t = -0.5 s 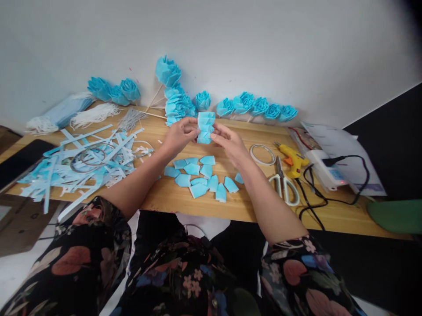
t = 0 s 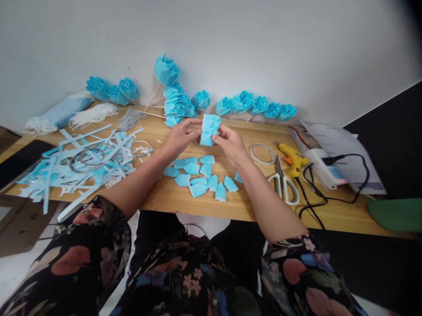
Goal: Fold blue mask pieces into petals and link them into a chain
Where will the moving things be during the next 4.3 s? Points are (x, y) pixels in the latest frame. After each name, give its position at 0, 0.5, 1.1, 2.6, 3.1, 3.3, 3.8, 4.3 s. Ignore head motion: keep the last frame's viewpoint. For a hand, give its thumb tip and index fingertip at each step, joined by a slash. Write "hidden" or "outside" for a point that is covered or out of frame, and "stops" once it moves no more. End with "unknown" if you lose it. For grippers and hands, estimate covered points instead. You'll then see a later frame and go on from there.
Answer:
chain of folded blue mask petals: (210, 130) (210, 130) (212, 130) (209, 136) (210, 142) stops
left hand: (203, 132)/(203, 123) (204, 136)/(203, 123) (208, 134)/(206, 133) (205, 131)/(200, 136) (209, 135)/(202, 141) stops
right hand: (210, 137)/(211, 135) (209, 135)/(207, 132) (208, 138)/(209, 129) (208, 135)/(209, 130) (208, 135)/(209, 124) stops

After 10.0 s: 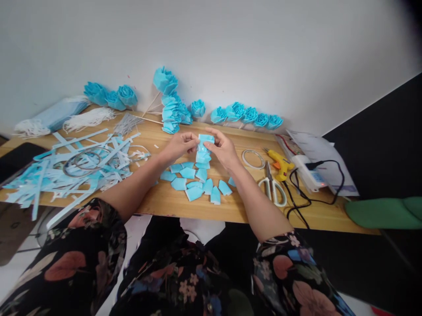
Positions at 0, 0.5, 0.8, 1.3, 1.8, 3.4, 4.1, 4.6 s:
chain of folded blue mask petals: (204, 149) (201, 144) (195, 145) (193, 147) (193, 146) (197, 144) stops
left hand: (202, 142)/(196, 146) (198, 137)/(192, 143) stops
right hand: (202, 142)/(203, 129) (212, 133)/(208, 128) (211, 134)/(210, 131) (205, 144)/(201, 142) (203, 145)/(201, 145) (212, 137)/(205, 136) (204, 142)/(203, 143) (207, 139)/(204, 140)

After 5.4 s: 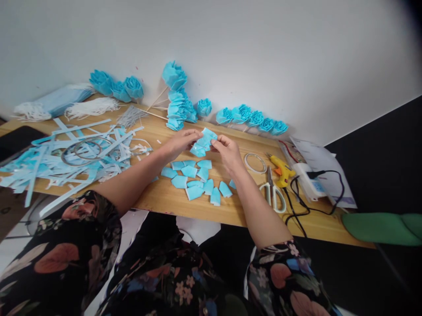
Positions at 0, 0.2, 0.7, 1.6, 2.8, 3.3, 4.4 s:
right hand: (210, 141)/(214, 147) (210, 139)/(214, 146) (207, 144)/(210, 149) (210, 140)/(210, 145) (209, 143)/(214, 149) (208, 142)/(209, 146) (206, 143)/(205, 142)

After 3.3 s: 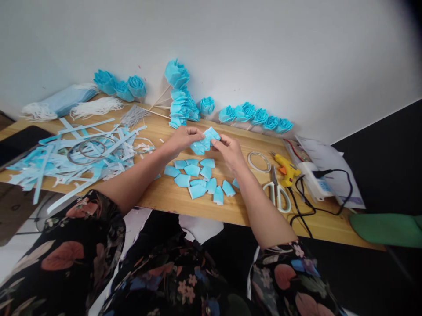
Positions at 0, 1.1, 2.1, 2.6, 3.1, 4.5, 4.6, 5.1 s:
right hand: (211, 141)/(212, 145) (209, 141)/(208, 140) (213, 137)/(215, 145) (211, 141)/(211, 144) (211, 140)/(210, 142) (213, 138)/(217, 146) (214, 136)/(214, 144) (218, 132)/(214, 132)

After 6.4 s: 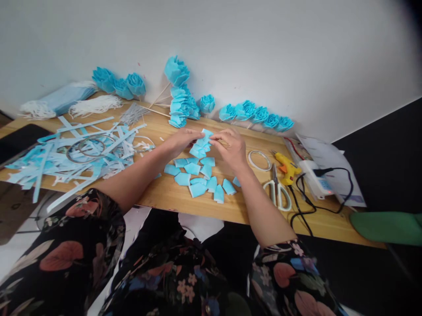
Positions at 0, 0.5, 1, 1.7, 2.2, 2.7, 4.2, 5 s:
right hand: (210, 140)/(209, 141) (211, 139)/(210, 143) (211, 138)/(211, 142) (219, 131)/(216, 126) (212, 138)/(209, 139) (212, 138)/(209, 142) (214, 135)/(216, 125) (213, 136)/(216, 126)

